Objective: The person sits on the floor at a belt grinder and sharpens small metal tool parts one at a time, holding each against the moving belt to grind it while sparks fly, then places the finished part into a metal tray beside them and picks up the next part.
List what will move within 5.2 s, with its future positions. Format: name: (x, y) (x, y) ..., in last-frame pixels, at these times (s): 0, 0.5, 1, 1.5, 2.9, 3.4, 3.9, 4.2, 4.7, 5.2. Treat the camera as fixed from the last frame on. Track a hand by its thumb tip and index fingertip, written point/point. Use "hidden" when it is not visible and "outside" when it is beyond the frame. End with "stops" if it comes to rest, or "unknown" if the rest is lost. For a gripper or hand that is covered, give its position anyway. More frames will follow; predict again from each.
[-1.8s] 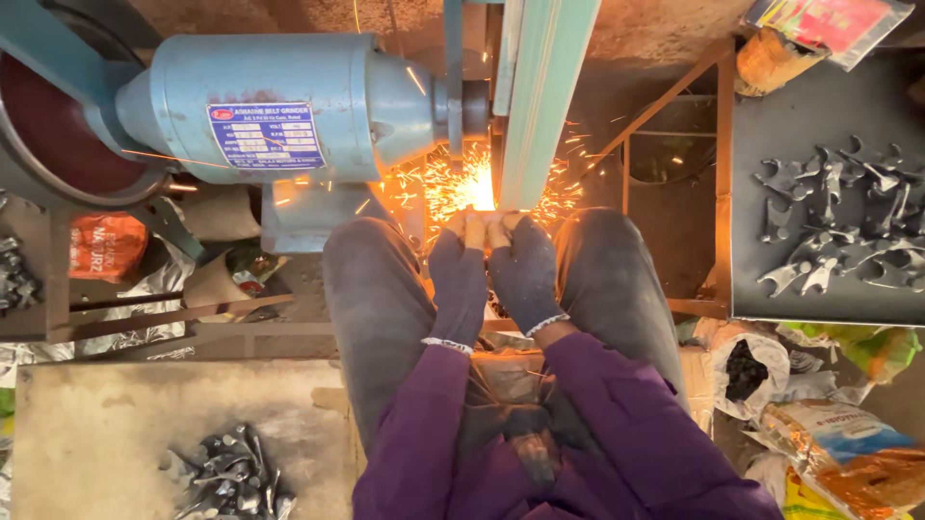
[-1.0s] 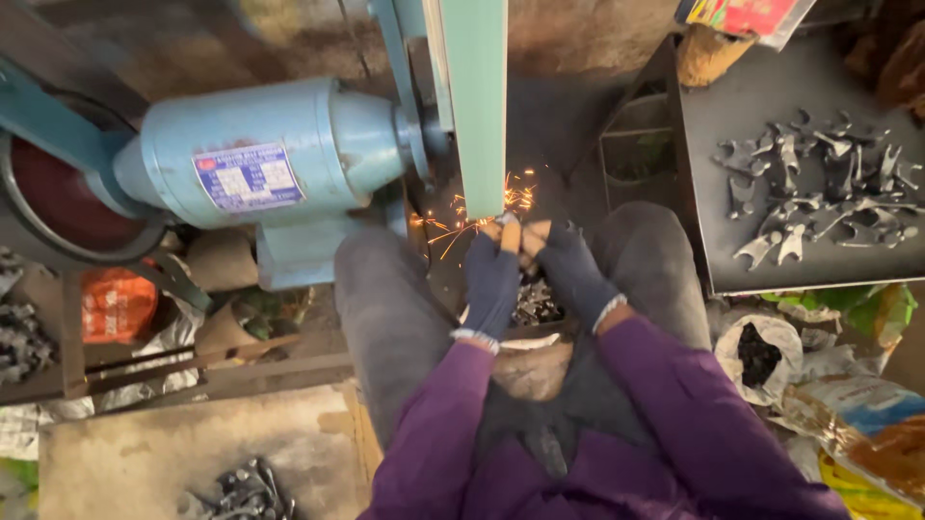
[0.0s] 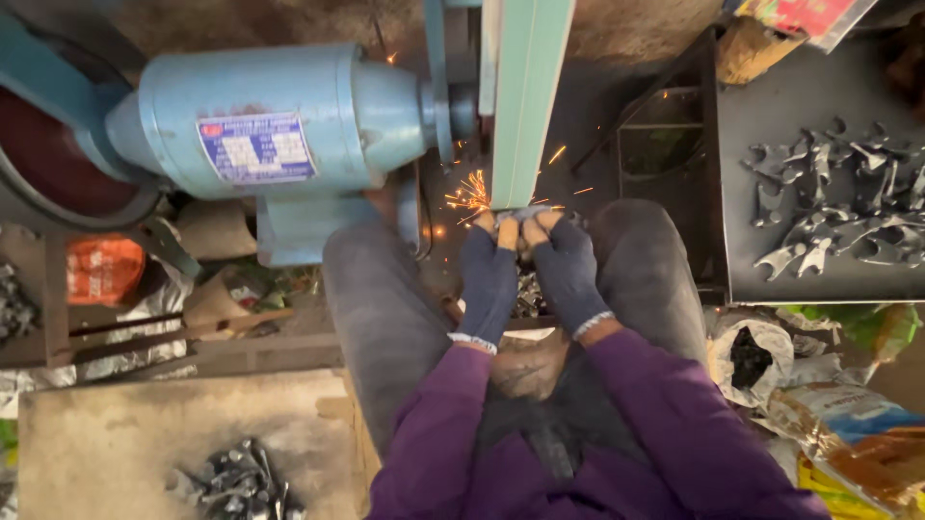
forked metal part: (520, 214) (481, 214) (489, 231) (510, 228) (506, 222) (510, 224) hidden hidden hidden hidden
forked metal part: hidden hidden hidden hidden hidden hidden hidden hidden (519, 223) (537, 200)
left hand: (507, 221)/(513, 215) (471, 220)/(467, 235) (471, 230)/(481, 235) (492, 236)/(504, 235) (485, 225)/(509, 227) (505, 229)/(506, 228) (544, 272)/(514, 247) (539, 261)/(524, 254) (501, 234)/(496, 225) (543, 218)/(544, 224)
right hand: (526, 227)/(521, 228) (490, 225)/(492, 227) (495, 236)/(493, 229) (509, 248)/(489, 223) (498, 233)/(491, 221) (520, 227)/(517, 217) (749, 165)/(761, 146) (734, 162)/(749, 142) (522, 237)/(510, 241) (551, 182)/(552, 161)

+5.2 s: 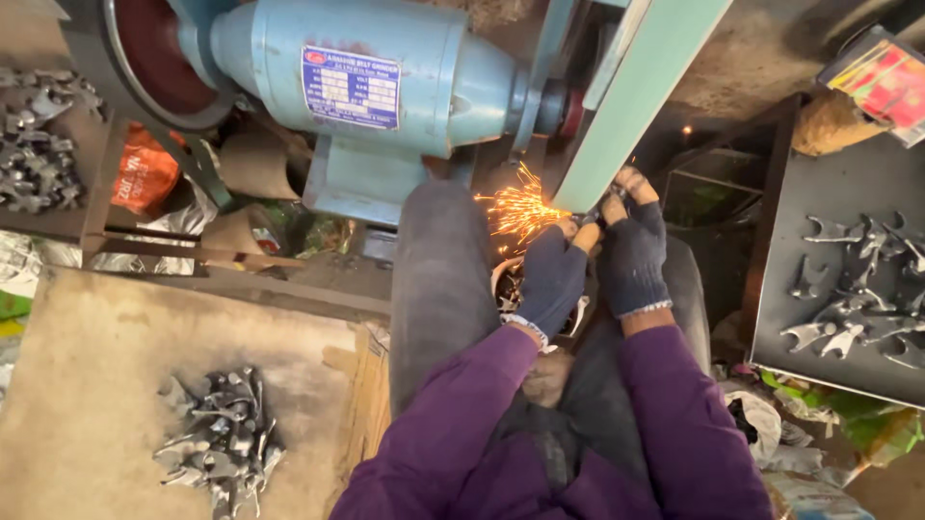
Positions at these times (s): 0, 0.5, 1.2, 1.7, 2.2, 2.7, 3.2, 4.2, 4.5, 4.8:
forked metal part: (590, 215) (557, 222) (547, 235) (567, 227) (556, 228) (556, 220) (531, 217) (556, 245) (555, 251) (556, 233)
left hand: (591, 233)/(588, 240) (534, 218)/(536, 215) (525, 234)/(528, 236) (568, 231)/(567, 235) (557, 228)/(562, 231) (542, 223)/(542, 219) (516, 220)/(519, 225) (543, 235)/(556, 245) (544, 248)/(552, 257) (534, 237)/(554, 248)
right hand: (610, 201)/(616, 181) (554, 232)/(556, 230) (555, 259)/(554, 246) (574, 251)/(561, 258) (578, 232)/(574, 229) (558, 234)/(558, 231) (532, 227)/(535, 229) (541, 263)/(542, 226) (541, 289)/(564, 231) (550, 253)/(540, 225)

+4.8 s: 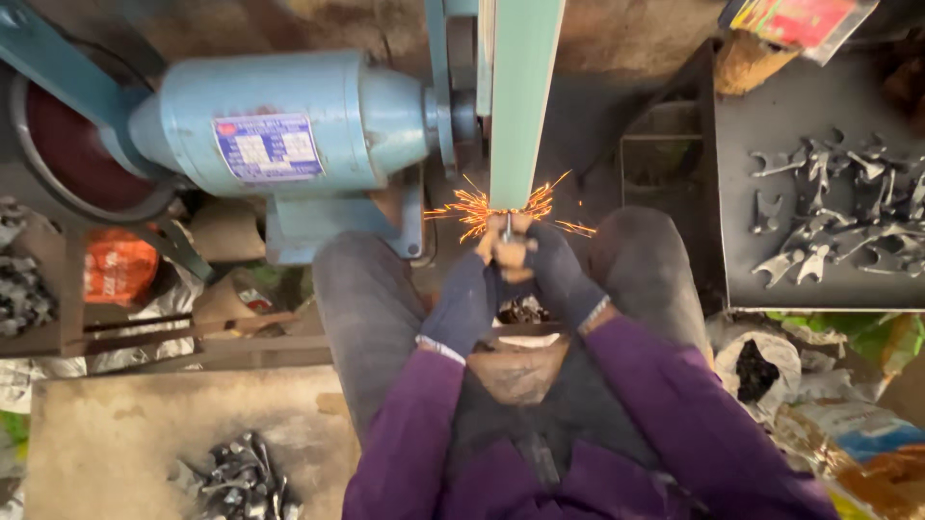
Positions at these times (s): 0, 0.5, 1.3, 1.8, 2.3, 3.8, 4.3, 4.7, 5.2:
forked metal part: (766, 212) (766, 212) (624, 235) (539, 249) (531, 221) (504, 245) (509, 219) stops
left hand: (491, 239)/(515, 244) (497, 234)/(515, 238) (541, 267)/(521, 247) (517, 248)/(522, 254) (516, 225)/(524, 223) (487, 235)/(488, 232) (509, 227)/(514, 232) (506, 226)/(511, 227) (502, 225)/(503, 221)
right hand: (503, 252)/(490, 226) (507, 247)/(502, 231) (737, 191)/(785, 175) (564, 234)/(569, 226) (532, 229)/(530, 223) (515, 261)/(517, 250) (518, 244)/(506, 245) (525, 231)/(521, 228) (520, 232)/(518, 225)

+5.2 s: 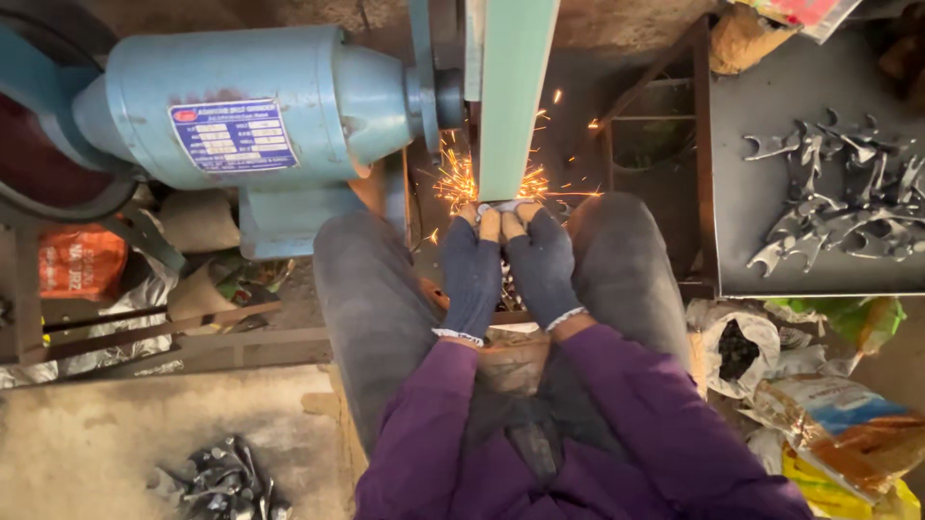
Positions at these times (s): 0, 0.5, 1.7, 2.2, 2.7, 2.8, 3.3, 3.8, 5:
forked metal part: (499, 207) (469, 208) (494, 231) (496, 218) (506, 231) (501, 225) (516, 224) (579, 289) outside
left hand: (491, 213)/(491, 208) (456, 212)/(463, 213) (499, 248)/(497, 248) (474, 228)/(500, 230) (490, 226)/(503, 230) (495, 225)/(494, 228) (528, 249)/(517, 221) (605, 328)/(576, 271) (484, 313)/(460, 279)
right hand: (509, 220)/(507, 212) (473, 217)/(475, 216) (497, 282)/(497, 220) (491, 238)/(479, 219) (499, 251)/(492, 220) (507, 238)/(505, 217) (534, 227)/(524, 213) (589, 287)/(554, 275) (902, 196)/outside

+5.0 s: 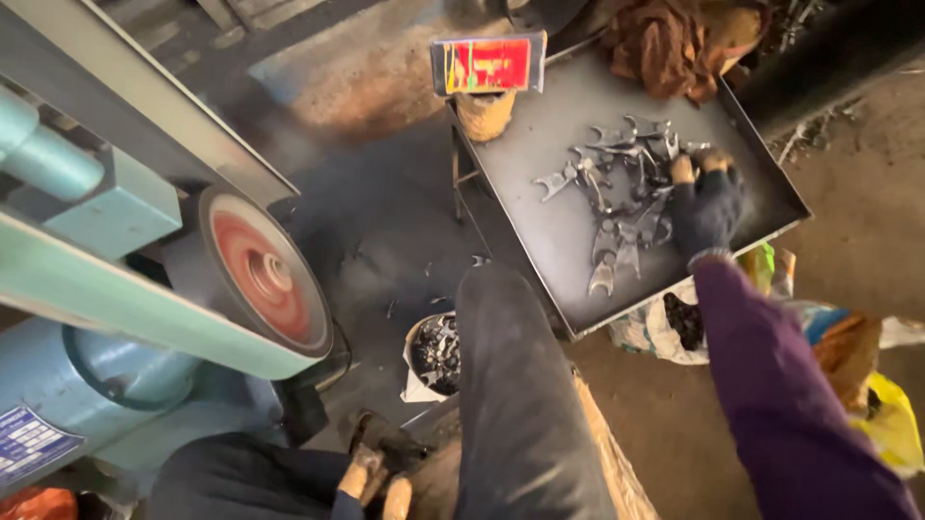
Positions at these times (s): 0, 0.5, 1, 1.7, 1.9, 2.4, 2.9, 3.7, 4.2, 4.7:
forked metal part: (555, 182) (540, 181) (364, 479) (357, 358) (359, 333) (358, 313) (339, 333) (348, 358) (361, 325) (354, 330)
left hand: (386, 436)/(356, 409) (397, 452)/(376, 427) (367, 517)/(359, 476) (343, 375)/(320, 361) (341, 353)/(348, 342) (370, 326)/(378, 327) (321, 350)/(330, 337) (334, 360)/(344, 354) (356, 335)/(370, 331) (346, 339)/(357, 334)
right hand: (681, 170)/(700, 159) (551, 203)/(540, 176) unknown

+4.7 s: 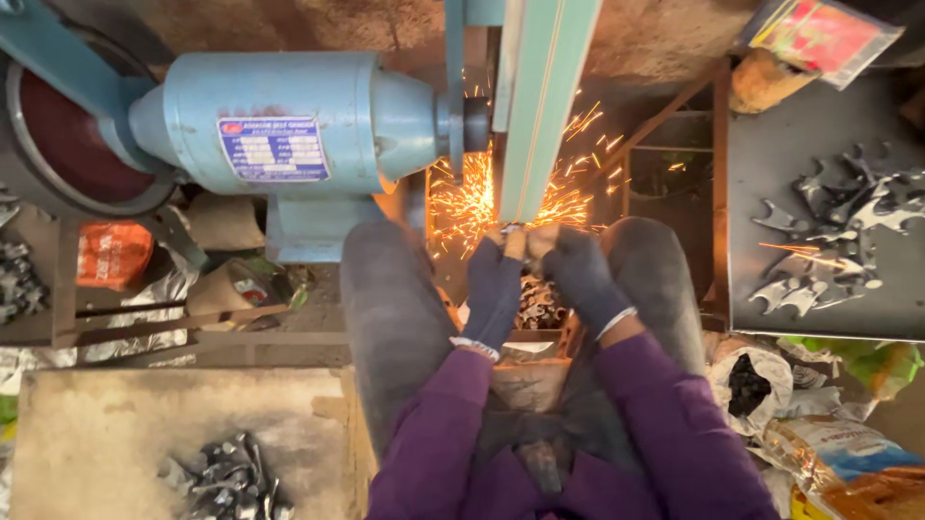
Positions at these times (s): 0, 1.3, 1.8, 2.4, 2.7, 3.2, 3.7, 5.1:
forked metal part: (516, 230) (491, 231) (518, 250) (514, 259) (517, 252) (513, 241) (515, 240) hidden
forked metal part: (779, 220) (779, 220) (779, 220) (779, 220) (779, 220) (779, 220) (779, 220) (547, 221)
left hand: (517, 232)/(522, 234) (475, 235)/(487, 234) (500, 250)/(516, 255) (512, 265)/(514, 267) (503, 249)/(523, 259) (498, 238)/(516, 241) (507, 245)/(505, 239) (530, 240)/(538, 231)
right hand: (533, 250)/(527, 241) (494, 243)/(500, 237) (506, 275)/(497, 238) (510, 306)/(516, 245) (509, 275)/(498, 241) (508, 252)/(501, 238) (522, 246)/(522, 236) (546, 230)/(552, 216)

